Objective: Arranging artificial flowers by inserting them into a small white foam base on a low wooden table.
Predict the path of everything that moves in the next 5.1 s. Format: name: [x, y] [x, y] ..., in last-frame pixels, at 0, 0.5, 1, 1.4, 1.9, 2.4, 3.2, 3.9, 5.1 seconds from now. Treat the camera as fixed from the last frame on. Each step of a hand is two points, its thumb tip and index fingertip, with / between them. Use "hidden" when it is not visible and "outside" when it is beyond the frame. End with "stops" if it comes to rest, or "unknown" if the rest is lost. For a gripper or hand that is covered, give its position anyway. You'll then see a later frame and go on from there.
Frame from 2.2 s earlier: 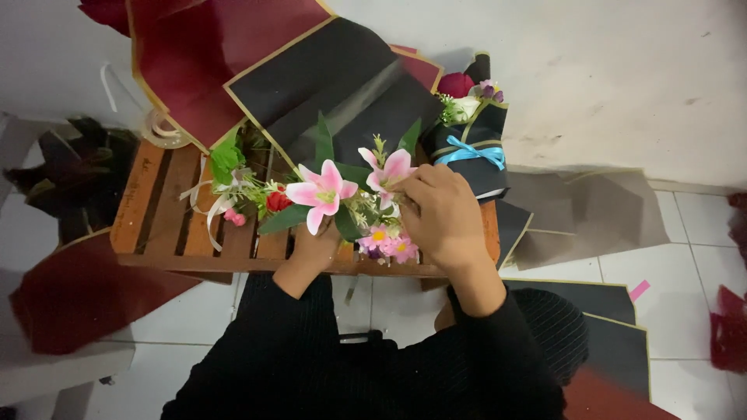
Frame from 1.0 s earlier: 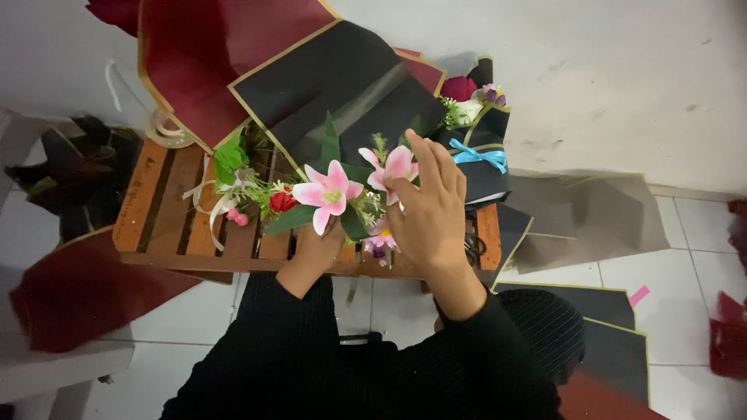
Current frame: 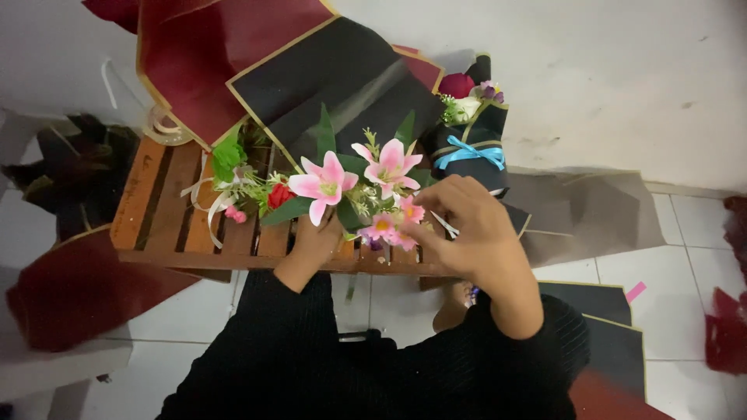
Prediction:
left hand: [342, 205]/[348, 190] [340, 212]/[339, 190] [368, 248]/[363, 233] [392, 228]/[360, 195] [373, 220]/[369, 223] [370, 220]/[368, 225] [365, 209]/[363, 215] [358, 204]/[355, 209] [370, 206]/[364, 217]
right hand: [404, 228]/[415, 208] [378, 215]/[382, 213] [375, 205]/[390, 215] [378, 206]/[387, 216] [379, 208]/[385, 212] [374, 206]/[384, 213] [392, 222]/[394, 212] [384, 240]/[399, 223] [389, 220]/[391, 222]

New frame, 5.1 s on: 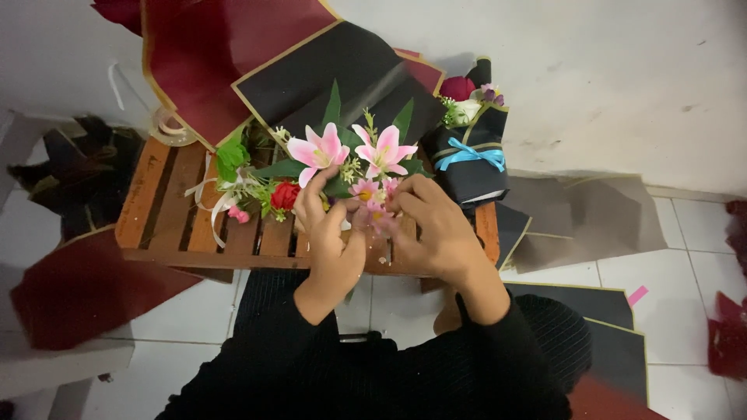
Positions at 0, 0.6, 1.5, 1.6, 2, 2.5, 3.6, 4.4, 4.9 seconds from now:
left hand: [370, 203]/[364, 214] [366, 206]/[367, 216] [379, 212]/[382, 201] [377, 212]/[382, 200] [376, 219]/[382, 204] [379, 214]/[375, 203] [377, 208]/[372, 209] [377, 222]/[375, 213] [335, 235]/[297, 191]
right hand: [389, 217]/[390, 219] [403, 194]/[400, 191] [391, 200]/[388, 201] [389, 207]/[387, 201] [381, 206]/[384, 210] [388, 205]/[387, 202] [390, 212]/[387, 200] [392, 198]/[389, 207] [409, 193]/[407, 209]

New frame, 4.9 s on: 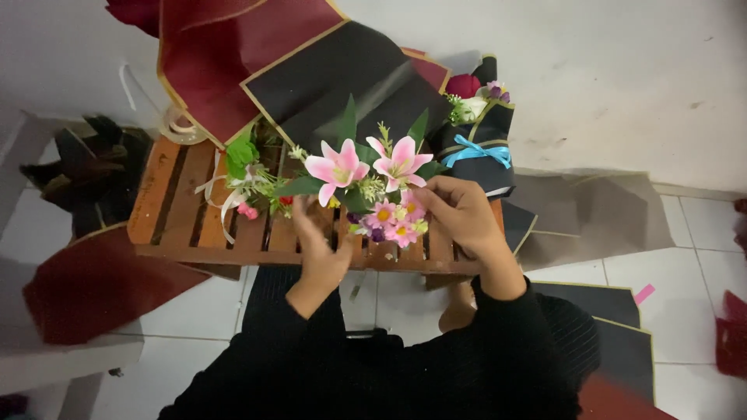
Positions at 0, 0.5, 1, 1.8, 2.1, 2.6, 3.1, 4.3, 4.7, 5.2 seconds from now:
pink lily and daisy arrangement in white foam base: [370, 192] [378, 180] [379, 188] [389, 192] [394, 184] [396, 186] [390, 188] [393, 173] [383, 176] [385, 177]
sprig of three pink rosebuds: [251, 205] [251, 205] [251, 205] [251, 205] [251, 205] [251, 205] [270, 213] [255, 195] [282, 217] [327, 243]
left hand: [343, 234]/[305, 190] [359, 214]/[350, 180] [361, 219]/[357, 184] [367, 214]/[368, 205] [353, 209]/[361, 198] [254, 220]/[249, 201] [271, 220]/[263, 215] [242, 199]/[250, 199] [273, 218]/[280, 217] [301, 252]/[319, 241]
right hand: [417, 193]/[415, 209] [453, 186]/[447, 168] [401, 225]/[406, 189] [404, 223]/[402, 196] [405, 219]/[403, 196] [414, 216]/[410, 199] [409, 206]/[412, 199] [408, 209]/[411, 191] [412, 200]/[418, 187] [354, 239]/[342, 240]

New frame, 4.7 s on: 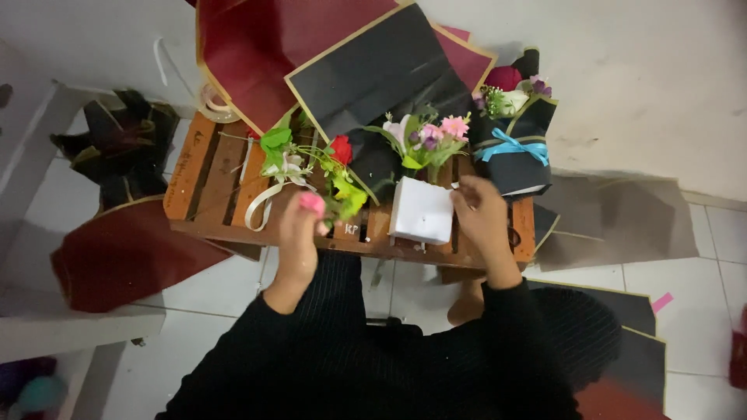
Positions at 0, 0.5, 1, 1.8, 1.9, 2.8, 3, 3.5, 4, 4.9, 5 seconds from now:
sprig of three pink rosebuds: [327, 205] [375, 235] [370, 239] [383, 240] [383, 238] [381, 225] [381, 225] [383, 228] stops
left hand: [317, 206]/[323, 205] [352, 243]/[367, 233] [382, 243]/[385, 242] [368, 241]/[390, 220] [368, 248]/[389, 214] [388, 238]/[386, 229] [380, 235]/[384, 229] [385, 239]/[390, 243] [377, 239]/[384, 243] stops
right hand: [452, 196]/[459, 183] [398, 233]/[387, 233] [380, 251]/[375, 258] [405, 230]/[392, 227] [408, 229]/[396, 228] [395, 229]/[392, 222] [392, 231]/[391, 217] [395, 225]/[391, 228] [384, 234]/[385, 225] [396, 227]/[385, 238] [396, 226]/[385, 239]

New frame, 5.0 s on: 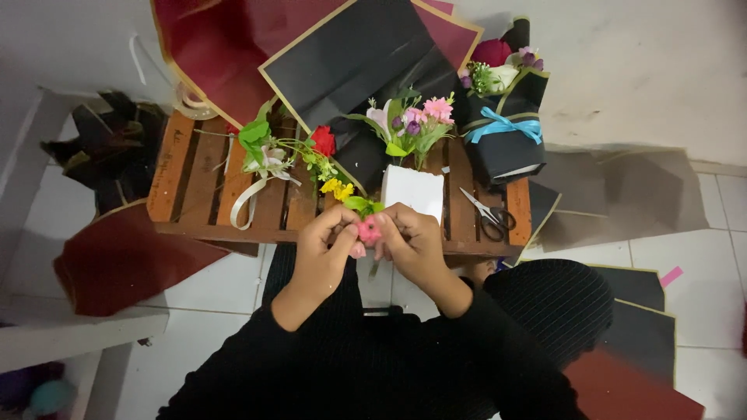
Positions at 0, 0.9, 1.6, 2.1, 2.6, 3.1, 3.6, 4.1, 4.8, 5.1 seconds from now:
sprig of three pink rosebuds: [365, 223] [379, 211] [392, 200] [397, 200] [389, 203] [393, 206] [389, 205] [387, 206] [367, 212] [376, 202]
right hand: [377, 215]/[368, 229] [399, 208]/[392, 200] [413, 200]/[406, 192] [420, 200]/[411, 191] [407, 207]/[400, 203] [404, 205]/[402, 211] [393, 207]/[389, 208] [397, 211]/[392, 209] [380, 203]/[374, 205] [394, 199]/[391, 199]

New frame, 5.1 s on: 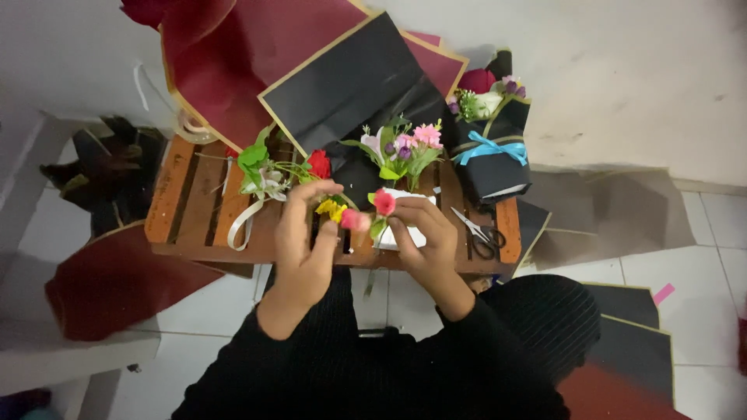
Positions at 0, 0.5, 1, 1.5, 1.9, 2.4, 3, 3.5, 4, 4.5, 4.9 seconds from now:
sprig of three pink rosebuds: [372, 217] [364, 233] [329, 264] [355, 259] [366, 272] [359, 273] [365, 268] [345, 223] [365, 241] [363, 246] [353, 231]
left hand: [333, 223]/[339, 189] [366, 248]/[374, 255] [340, 259]/[350, 263] [361, 270]/[368, 278] [368, 294]/[372, 298] [358, 288]/[363, 295] [355, 284]/[354, 304] [349, 257]/[358, 272] [349, 268]/[367, 263] [365, 265]/[374, 268] [349, 250]/[357, 254]
right hand: [390, 214]/[387, 214] [400, 241]/[411, 210] [354, 259]/[352, 262] [411, 243]/[406, 244] [375, 269]/[375, 273] [384, 263]/[378, 247] [373, 263]/[376, 270] [382, 267]/[386, 253] [357, 259]/[359, 262] [365, 260]/[360, 272] [358, 272]/[353, 286]

